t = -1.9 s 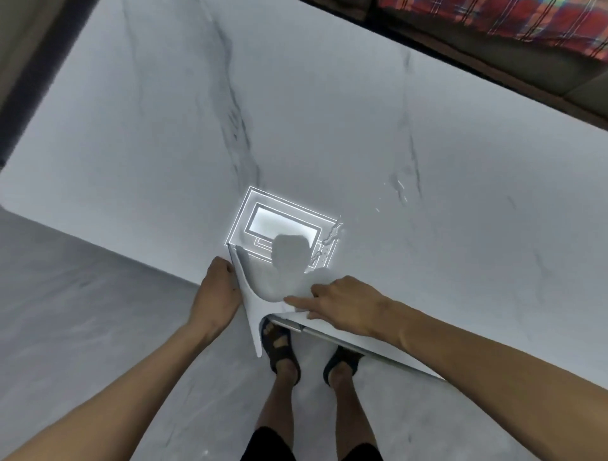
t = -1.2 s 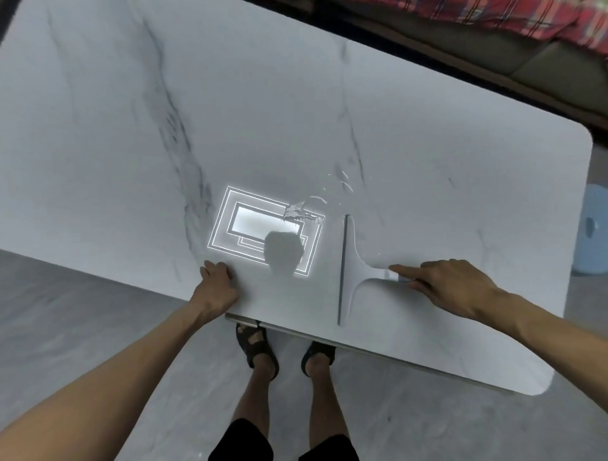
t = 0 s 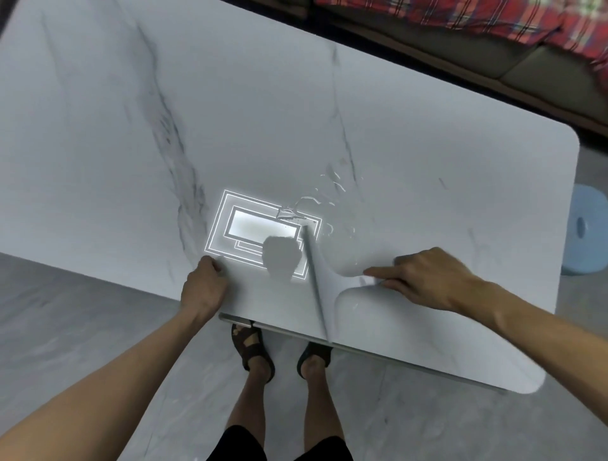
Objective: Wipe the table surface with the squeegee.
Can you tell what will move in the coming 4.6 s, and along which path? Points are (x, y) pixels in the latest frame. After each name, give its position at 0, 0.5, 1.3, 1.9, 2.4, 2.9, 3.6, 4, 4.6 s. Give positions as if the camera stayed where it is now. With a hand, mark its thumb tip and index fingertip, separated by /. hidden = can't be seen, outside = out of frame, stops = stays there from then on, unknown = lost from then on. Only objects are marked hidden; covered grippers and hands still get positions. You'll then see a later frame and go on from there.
white squeegee: (335, 283) (223, 274) (380, 207) (208, 286) (319, 172) (419, 123) (436, 122) (472, 58) (495, 92)
left hand: (215, 277)/(218, 270) (184, 267)/(185, 252) (248, 234)/(245, 242) (173, 242)/(170, 234) (252, 216)/(252, 218) (319, 183)/(319, 183) (336, 173)/(321, 165) (339, 176)/(323, 170) (345, 176)/(331, 164)
right hand: (382, 278)/(362, 267) (259, 254)/(247, 250) (417, 211)/(408, 212) (246, 261)/(230, 261) (358, 177)/(347, 172) (459, 131)/(448, 126) (463, 152)/(456, 136) (478, 79)/(472, 85) (504, 111)/(499, 118)

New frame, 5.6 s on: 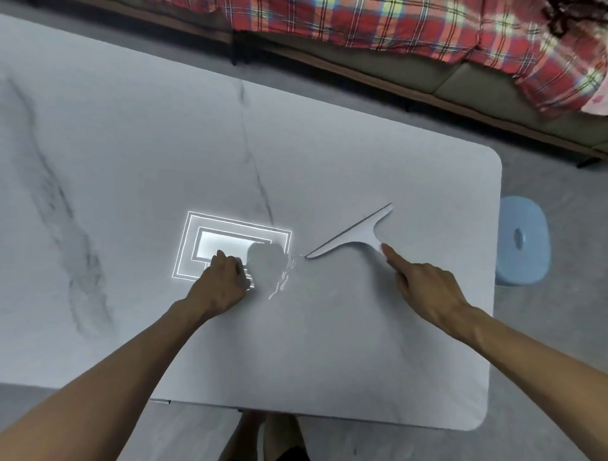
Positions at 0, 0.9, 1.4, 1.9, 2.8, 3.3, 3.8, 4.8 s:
white squeegee: (363, 233) (225, 387) (209, 336) (362, 309) (244, 418) (374, 383) (402, 395) (431, 376)
left hand: (230, 276)/(238, 268) (153, 333)/(152, 348) (163, 345)/(164, 355) (247, 343)/(238, 333) (184, 385)/(190, 367) (255, 391)/(257, 377) (284, 411)/(285, 395) (314, 399)/(311, 389)
right hand: (401, 271)/(386, 240) (269, 393)/(267, 375) (253, 334)/(245, 321) (411, 333)/(401, 321) (290, 409)/(287, 401) (427, 394)/(415, 382) (455, 400)/(441, 387) (482, 377)/(470, 364)

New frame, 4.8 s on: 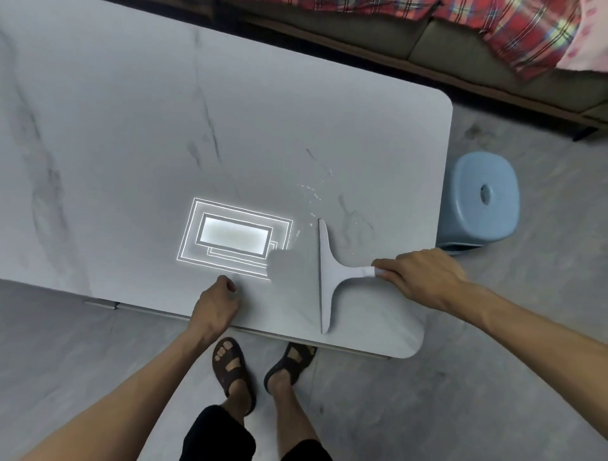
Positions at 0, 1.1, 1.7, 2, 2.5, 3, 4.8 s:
white squeegee: (338, 273) (335, 116) (397, 71) (413, 76) (437, 85) (447, 91) (316, 169)
left hand: (232, 296)/(233, 290) (265, 185)/(259, 178) (281, 172)/(280, 165) (299, 165)/(289, 156) unknown
right hand: (379, 267)/(379, 266) (357, 150)/(358, 132) (398, 103)/(398, 91) unknown

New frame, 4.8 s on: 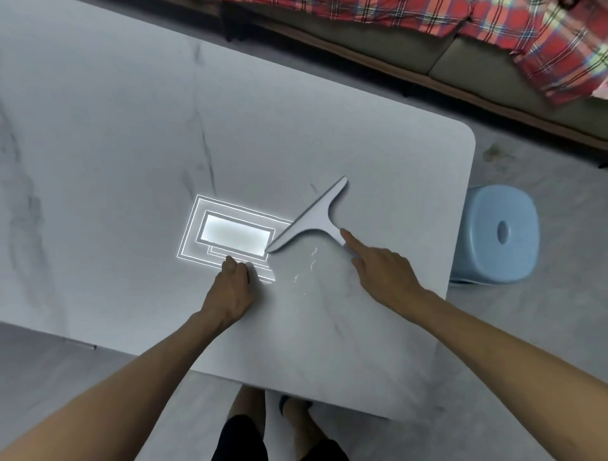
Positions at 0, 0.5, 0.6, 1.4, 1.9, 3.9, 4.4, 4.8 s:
white squeegee: (318, 219) (401, 289) (398, 279) (205, 368) (334, 324) (462, 165) (460, 208) (437, 195)
left hand: (245, 286)/(244, 277) (260, 330)/(259, 336) (252, 332)/(251, 338) (181, 337)/(178, 337) (249, 352)/(248, 333) (330, 311)/(321, 290) (330, 304)/(320, 292) (333, 314)/(323, 294)
right hand: (354, 259)/(341, 227) (438, 326)/(428, 291) (434, 325)/(427, 290) (251, 364)/(232, 347) (383, 356)/(371, 329) (464, 197)/(464, 181) (466, 231)/(459, 228) (435, 236)/(445, 207)

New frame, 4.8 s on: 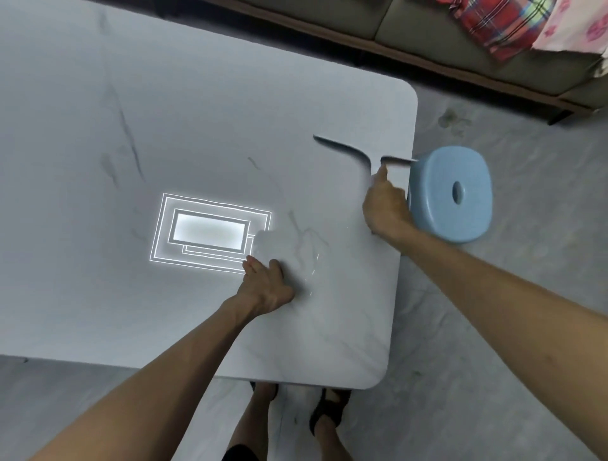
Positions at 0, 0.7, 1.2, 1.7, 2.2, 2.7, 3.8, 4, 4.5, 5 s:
white squeegee: (373, 152) (407, 283) (449, 326) (418, 203) (316, 233) (404, 326) (303, 380) (377, 369) (378, 382) (218, 396)
left hand: (280, 290)/(272, 271) (297, 375)/(296, 359) (312, 386)/(310, 372) (257, 375)/(257, 366) (255, 378)/(250, 363) (276, 388)/(270, 374) (257, 400)/(258, 383) (277, 395)/(277, 378) (269, 387)/(272, 377) (200, 388)/(189, 382)
right hand: (376, 195)/(385, 165) (446, 326)/(433, 293) (495, 360)/(473, 329) (421, 208)/(409, 209) (341, 270)/(332, 239) (463, 364)/(443, 336) (350, 379)/(334, 360) (432, 383)/(412, 360) (421, 391)/(400, 368) (255, 371)/(244, 363)

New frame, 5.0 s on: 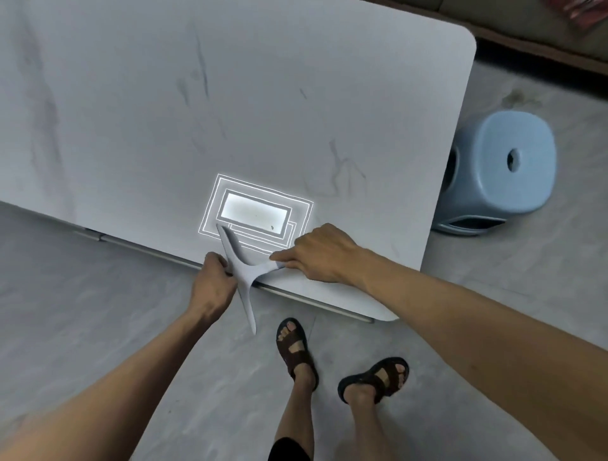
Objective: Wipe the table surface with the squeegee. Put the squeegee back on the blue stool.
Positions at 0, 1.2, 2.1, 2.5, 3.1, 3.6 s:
white squeegee: (247, 274) (303, 294) (425, 258) (487, 298) (528, 268) outside
left hand: (232, 276)/(224, 269) (239, 272)/(237, 268) (326, 300)/(327, 292) (402, 334)/(395, 326) (452, 353)/(447, 347) (597, 275)/(578, 275)
right hand: (283, 257)/(273, 255) (352, 293)/(338, 281) (484, 285)/(466, 265) (542, 314)/(518, 293) (590, 293)/(579, 303) (576, 223)/(581, 230)

